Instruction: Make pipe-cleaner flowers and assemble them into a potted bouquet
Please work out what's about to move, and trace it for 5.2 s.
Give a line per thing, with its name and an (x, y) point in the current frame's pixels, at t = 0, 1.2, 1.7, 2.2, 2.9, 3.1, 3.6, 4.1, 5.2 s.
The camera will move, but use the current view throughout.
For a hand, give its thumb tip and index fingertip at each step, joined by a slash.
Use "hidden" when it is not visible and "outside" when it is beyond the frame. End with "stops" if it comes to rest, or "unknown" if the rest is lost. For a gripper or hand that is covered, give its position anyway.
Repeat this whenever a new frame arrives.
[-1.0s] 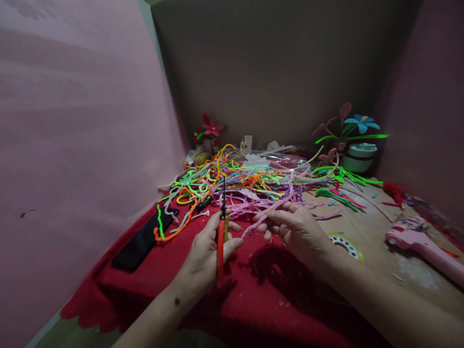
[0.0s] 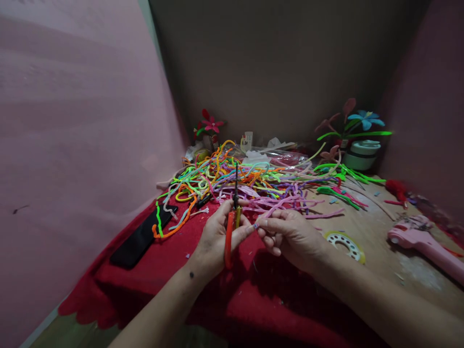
scissors with red and yellow handles: (234, 212) (242, 240) (241, 238) (241, 236) (232, 229) (229, 233) (239, 241) (240, 236) (241, 236)
left hand: (255, 224)/(248, 208) (230, 250)/(239, 229) (226, 247)/(236, 226) (224, 246)/(234, 223) (221, 243)/(230, 221) (215, 243)/(226, 220) (223, 249)/(234, 227) (223, 246)/(232, 222) (225, 249)/(236, 228)
right hand: (259, 223)/(261, 228) (269, 209)/(271, 219) (268, 212)/(276, 227) (268, 214)/(277, 229) (270, 209)/(279, 222) (269, 209)/(280, 222) (268, 210)/(276, 223) (271, 210)/(279, 229) (266, 210)/(276, 228)

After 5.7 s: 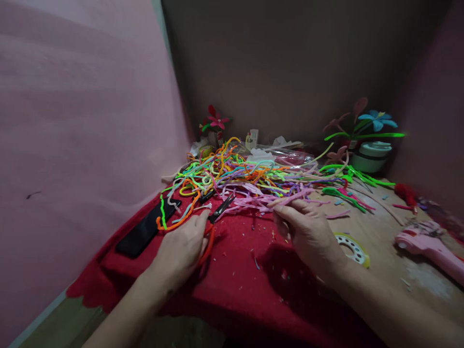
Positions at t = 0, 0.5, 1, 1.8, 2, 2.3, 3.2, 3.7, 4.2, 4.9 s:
pink pipe cleaner: (296, 196) (292, 197) (290, 203) (250, 206) (250, 210) (240, 213) (277, 190) (274, 189) (270, 188) (271, 196)
left hand: (204, 234)/(208, 215) (205, 226)/(203, 219) (261, 202)/(269, 203) (196, 200)/(194, 195) (192, 202)/(190, 197) (177, 197)/(163, 195) (229, 161)/(240, 160) (260, 182)/(260, 182) (264, 184)/(264, 188) (263, 189)/(264, 189)
right hand: (275, 207)/(278, 215) (269, 213)/(266, 211) (270, 212)/(267, 210) (301, 185)/(298, 177) (300, 182)/(297, 176) (294, 182)/(286, 183) (328, 167)/(332, 172) (329, 166)/(329, 167) (289, 192)/(289, 179) (278, 202)/(274, 198)

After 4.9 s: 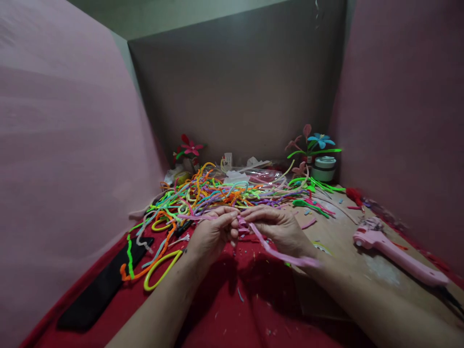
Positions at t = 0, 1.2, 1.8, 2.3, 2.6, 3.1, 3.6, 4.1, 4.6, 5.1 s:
pink pipe cleaner: (245, 219) (232, 208) (235, 220) (234, 215) (234, 211) (231, 210) (239, 217) (243, 219) (246, 218) (254, 223)
left hand: (238, 214)/(239, 214) (245, 215)/(248, 220) (235, 209)/(234, 218) (233, 211)/(233, 208) (246, 219)/(244, 226) (244, 216)/(243, 220) (249, 221)/(245, 223) (250, 223)/(250, 229) (251, 224)/(246, 229) (246, 228)/(252, 230)
right hand: (250, 226)/(247, 222) (246, 228)/(248, 229) (241, 236)/(248, 244) (242, 235)/(249, 244) (245, 231)/(248, 242) (245, 229)/(245, 244) (246, 230)/(247, 237) (250, 232)/(257, 243) (248, 229)/(257, 241) (250, 233)/(255, 242)

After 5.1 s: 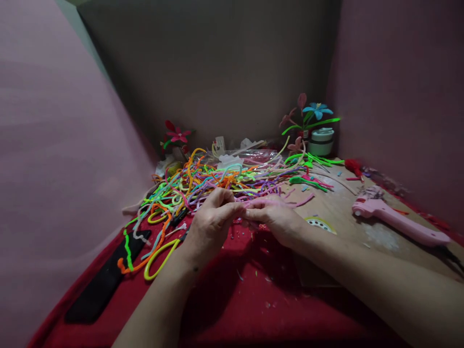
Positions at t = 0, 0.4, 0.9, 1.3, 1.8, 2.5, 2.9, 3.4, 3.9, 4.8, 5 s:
pink pipe cleaner: (246, 205) (239, 208) (237, 211) (233, 218) (235, 203) (238, 207) (238, 211) (239, 213) (239, 210) (241, 223) (241, 228)
left hand: (238, 211)/(245, 212) (237, 220)/(233, 229) (237, 210)/(233, 212) (238, 220)/(236, 222) (238, 207)/(233, 214) (235, 210)/(236, 217) (238, 214)/(236, 221) (238, 209)/(237, 215) (242, 207)/(238, 216) (245, 209)/(236, 220) (247, 209)/(238, 220)
right hand: (243, 216)/(248, 224) (239, 222)/(245, 230) (248, 213)/(242, 220) (242, 218)/(240, 226) (240, 212)/(239, 218) (244, 210)/(242, 219) (240, 220)/(243, 231) (236, 216)/(246, 231) (235, 218)/(242, 234) (238, 216)/(237, 235) (237, 223)/(234, 233)

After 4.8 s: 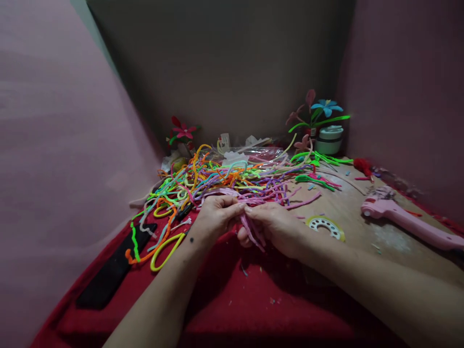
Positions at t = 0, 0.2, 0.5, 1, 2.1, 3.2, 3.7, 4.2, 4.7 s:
pink pipe cleaner: (246, 218) (247, 223) (255, 205) (262, 202) (263, 201) (252, 198) (251, 198) (249, 201) (248, 201)
left hand: (251, 205)/(241, 216) (253, 205)/(243, 215) (250, 200)/(250, 205) (265, 215)/(258, 229) (260, 217)/(266, 219) (250, 215)/(257, 217) (249, 215)/(254, 216) (244, 213)/(248, 218) (246, 216)/(253, 216)
right hand: (243, 212)/(242, 231) (242, 218)/(239, 228) (249, 199)/(244, 202) (256, 193)/(257, 196) (260, 193)/(260, 194) (257, 201)/(259, 207) (253, 204)/(254, 205) (252, 209)/(251, 213) (250, 212)/(250, 216)

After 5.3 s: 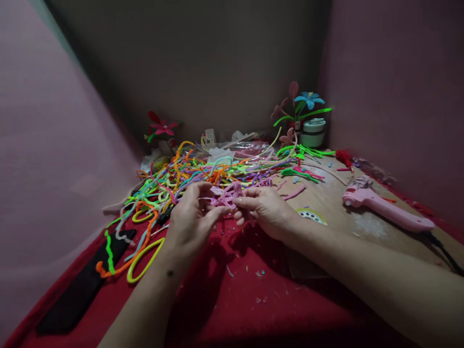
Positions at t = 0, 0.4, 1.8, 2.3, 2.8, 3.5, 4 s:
pink pipe cleaner: (228, 197) (229, 197) (231, 203) (237, 200) (237, 198) (242, 206) (226, 195)
left hand: (231, 208)/(222, 194) (235, 209)/(229, 213) (235, 221)/(242, 207) (236, 235)/(246, 225) (236, 203)/(234, 206) (241, 214)/(238, 217) (228, 201)/(225, 202)
right hand: (231, 201)/(235, 204) (230, 210)/(231, 210) (229, 213)/(237, 216) (235, 207)/(243, 211) (230, 205)/(236, 211) (236, 191)/(241, 204) (223, 212)/(229, 216)

